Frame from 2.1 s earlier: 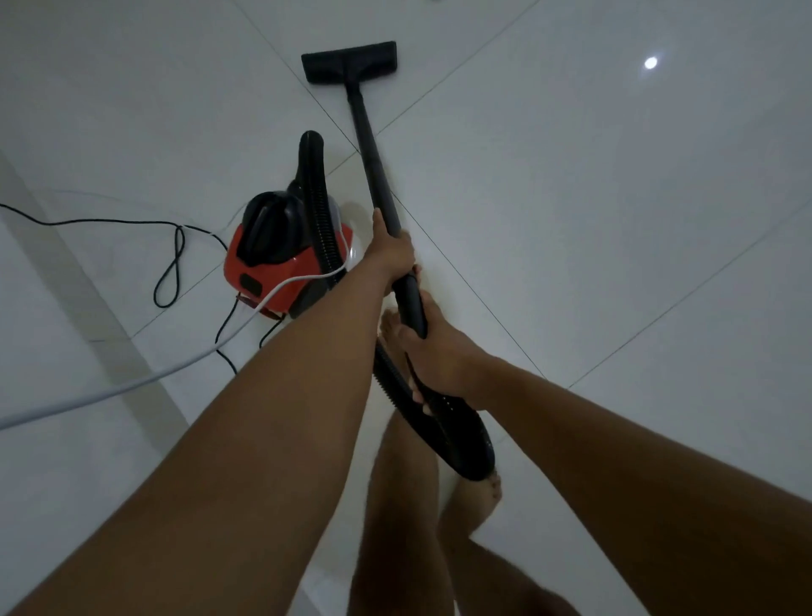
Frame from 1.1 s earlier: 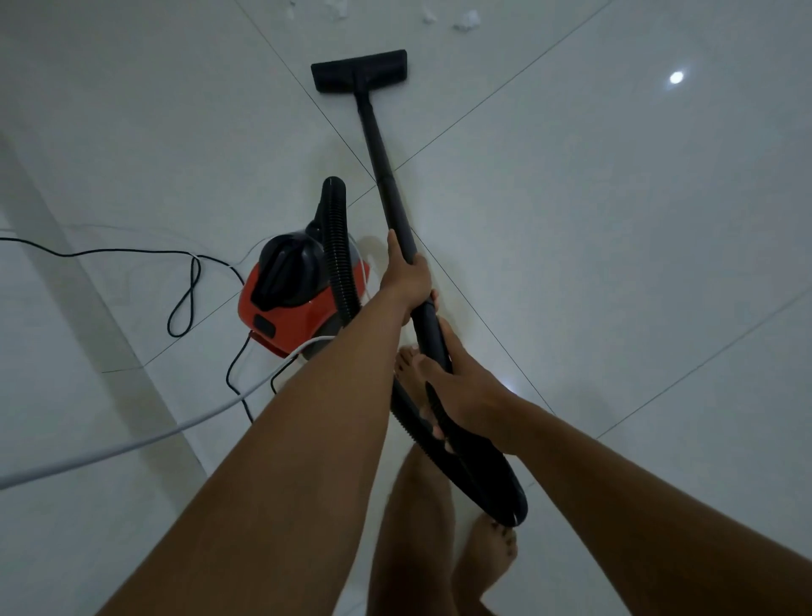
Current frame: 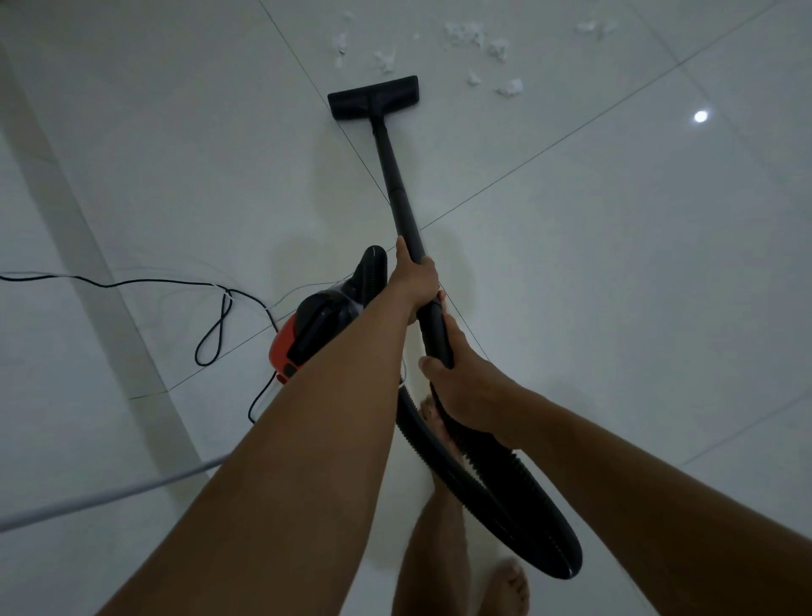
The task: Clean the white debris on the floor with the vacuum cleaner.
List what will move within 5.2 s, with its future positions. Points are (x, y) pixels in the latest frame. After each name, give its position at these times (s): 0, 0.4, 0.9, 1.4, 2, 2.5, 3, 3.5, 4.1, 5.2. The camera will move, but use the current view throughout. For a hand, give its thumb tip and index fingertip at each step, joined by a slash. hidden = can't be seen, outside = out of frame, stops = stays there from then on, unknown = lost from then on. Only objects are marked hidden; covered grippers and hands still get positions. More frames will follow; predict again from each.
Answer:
black vacuum wand with floor nozzle: (403, 218) (427, 229) (455, 262) (450, 262) (438, 262) (432, 259) (428, 258) (429, 249) (419, 204) (412, 140)
left hand: (427, 262)/(398, 237) (449, 272)/(416, 248) (477, 302)/(437, 272) (482, 311)/(437, 280) (471, 309)/(439, 288) (470, 310)/(425, 274) (465, 315)/(421, 275) (466, 305)/(420, 267) (458, 261)/(410, 228) (445, 195)/(403, 170)
right hand: (425, 352)/(445, 299) (464, 371)/(474, 313) (507, 414)/(498, 357) (514, 413)/(507, 360) (495, 409)/(487, 357) (491, 413)/(484, 365) (484, 413)/(485, 350) (485, 401)/(480, 338) (477, 340)/(471, 284) (464, 271)/(454, 210)

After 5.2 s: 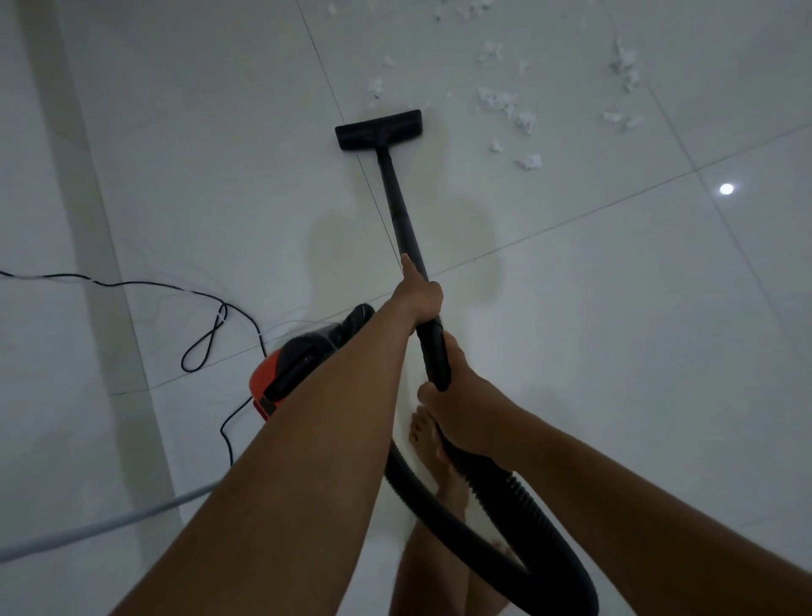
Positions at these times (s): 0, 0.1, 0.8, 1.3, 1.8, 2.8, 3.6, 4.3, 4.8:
black vacuum wand with floor nozzle: (407, 241) (404, 217) (443, 192) (449, 139) (424, 73) (426, 69) outside outside outside
red and black vacuum cleaner canister: (298, 361) (298, 361) (300, 378) (283, 378) (283, 378) (283, 378) (283, 378) hidden hidden
left hand: (433, 288)/(400, 253) (430, 270)/(399, 236) (473, 255)/(433, 224) (477, 200)/(438, 175) (452, 136)/(418, 115) (461, 133)/(423, 114) (396, 53)/(367, 36) outside outside
right hand: (427, 386)/(431, 321) (426, 358)/(431, 297) (479, 342)/(486, 282) (483, 245)/(494, 210) (457, 172)/(460, 136) (470, 166)/(470, 131) (385, 57)/(401, 34) outside outside

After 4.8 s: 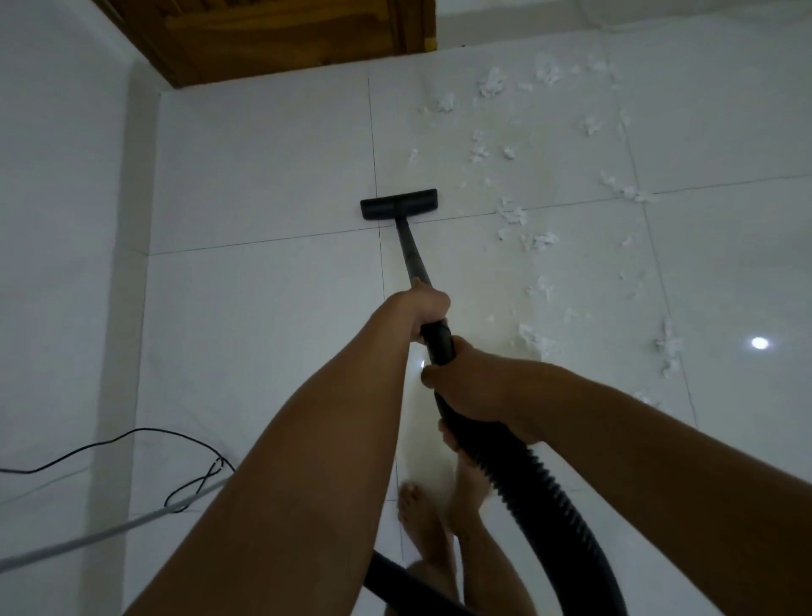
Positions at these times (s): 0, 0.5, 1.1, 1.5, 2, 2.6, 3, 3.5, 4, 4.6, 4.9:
black vacuum wand with floor nozzle: (415, 267) (399, 238) (393, 282) (404, 259) (406, 160) (405, 117) (399, 121) (399, 103) (417, 48) (422, 38) (416, 55)
left hand: (440, 309)/(420, 284) (424, 280)/(405, 258) (417, 332)/(395, 294) (420, 309)/(400, 274) (420, 215)/(404, 187) (420, 173)/(406, 149) (417, 179)/(402, 157) (418, 163)/(404, 143) (434, 112)/(418, 100) (438, 95)/(420, 80) (429, 109)/(413, 91)
right hand: (428, 371)/(435, 346) (402, 335)/(411, 315) (389, 406)/(407, 356) (392, 374)/(412, 331) (392, 247)/(413, 221) (391, 196)/(409, 176) (381, 193)/(400, 175) (380, 157)/(402, 157) (400, 89)/(413, 93) (413, 86)/(425, 82) (404, 116)/(418, 102)

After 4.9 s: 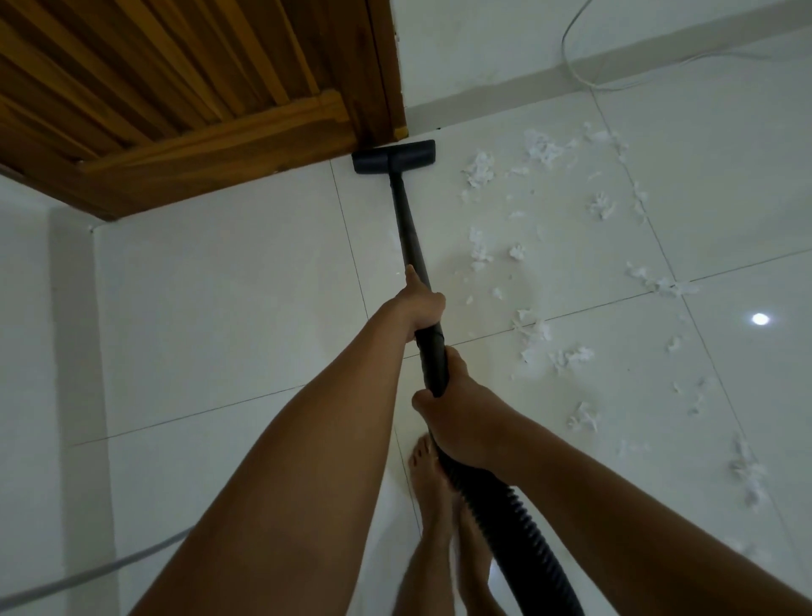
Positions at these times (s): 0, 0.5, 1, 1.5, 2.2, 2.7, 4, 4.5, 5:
black vacuum wand with floor nozzle: (412, 254) (432, 322) (440, 340) (409, 237) (424, 347) (474, 566) outside outside outside
left hand: (437, 301)/(407, 265) (459, 365)/(425, 322) (469, 385)/(432, 339) (431, 291)/(405, 253) (447, 395)/(417, 346) (502, 590)/(457, 520) outside outside outside
right hand: (422, 395)/(431, 342) (455, 509)/(457, 446) (463, 535)/(472, 471) (418, 370)/(431, 331) (438, 530)/(445, 462) outside outside outside outside

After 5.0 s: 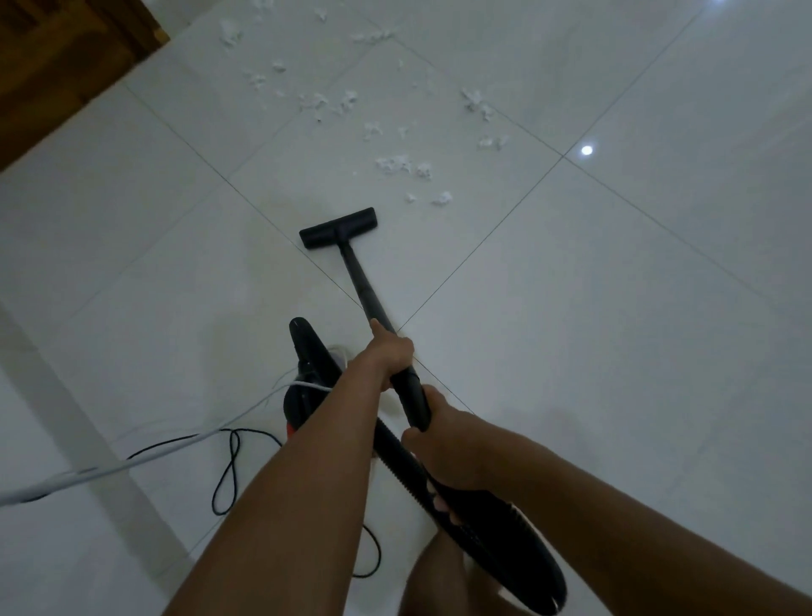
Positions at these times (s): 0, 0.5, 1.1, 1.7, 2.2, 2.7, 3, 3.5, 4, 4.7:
black vacuum wand with floor nozzle: (373, 309) (429, 388) (465, 407) (485, 367) (487, 364) (485, 290) (491, 265) (518, 229) (588, 209) (548, 196)
red and black vacuum cleaner canister: (304, 401) (304, 401) (304, 401) (304, 401) (304, 401) (304, 401) (304, 401) (340, 446) (364, 433) (369, 430)
left hand: (404, 344)/(370, 315) (448, 428)/(418, 378) (480, 448)/(452, 399) (498, 412)/(467, 367) (502, 413)/(471, 367) (504, 340)/(469, 304) (506, 316)/(471, 283) (538, 273)/(495, 251) (609, 255)/(553, 242) (570, 237)/(520, 226)
right hand: (408, 431)/(406, 388) (454, 550)/(451, 507) (474, 574)/(484, 511) (497, 523)/(512, 463) (494, 515)/(512, 459) (515, 421)/(521, 368) (527, 383)/(534, 338) (578, 331)/(571, 290) (710, 288)/(669, 256) (648, 272)/(616, 239)

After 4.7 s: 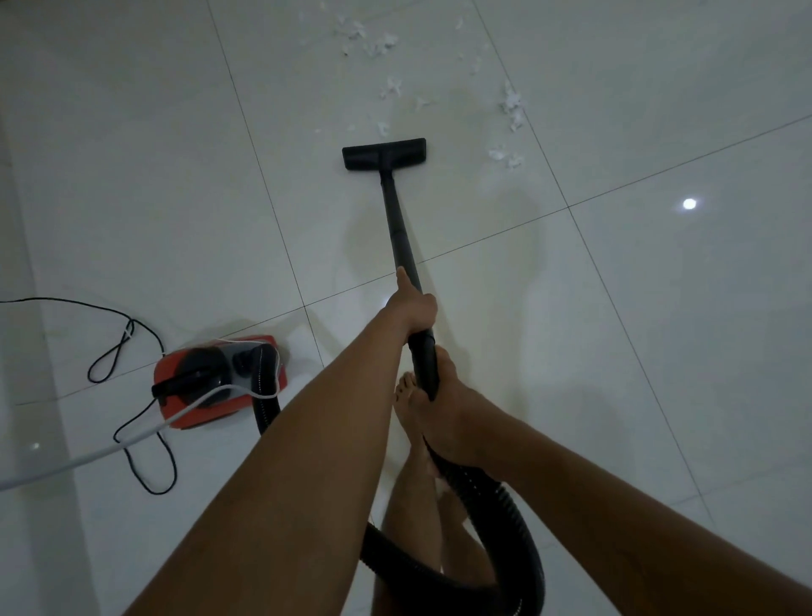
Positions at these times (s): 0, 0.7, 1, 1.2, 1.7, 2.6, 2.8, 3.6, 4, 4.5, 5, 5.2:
black vacuum wand with floor nozzle: (403, 254) (398, 268) (397, 260) (394, 255) (397, 255) (390, 254) (389, 257) (377, 189) (386, 212) (412, 238) (416, 152) (418, 128)
red and black vacuum cleaner canister: (216, 380) (214, 379) (214, 379) (214, 379) (214, 379) (214, 379) (214, 379) (214, 379) (211, 374) (211, 377) (210, 365) (211, 361)
left hand: (427, 305)/(396, 267) (425, 321)/(397, 282) (416, 309)/(394, 272) (417, 307)/(393, 271) (417, 300)/(395, 268) (411, 294)/(388, 268) (413, 296)/(389, 272) (400, 233)/(377, 216) (410, 259)/(388, 237) (433, 280)/(408, 256) (435, 201)/(412, 185) (437, 176)/(414, 161)
right hand: (412, 388)/(426, 336) (412, 402)/(426, 352) (401, 394)/(408, 343) (390, 394)/(404, 345) (406, 384)/(415, 337) (397, 374)/(412, 340) (400, 384)/(411, 344) (390, 300)/(404, 264) (398, 335)/(410, 298) (423, 363)/(430, 328) (426, 258)/(442, 227) (430, 229)/(443, 199)

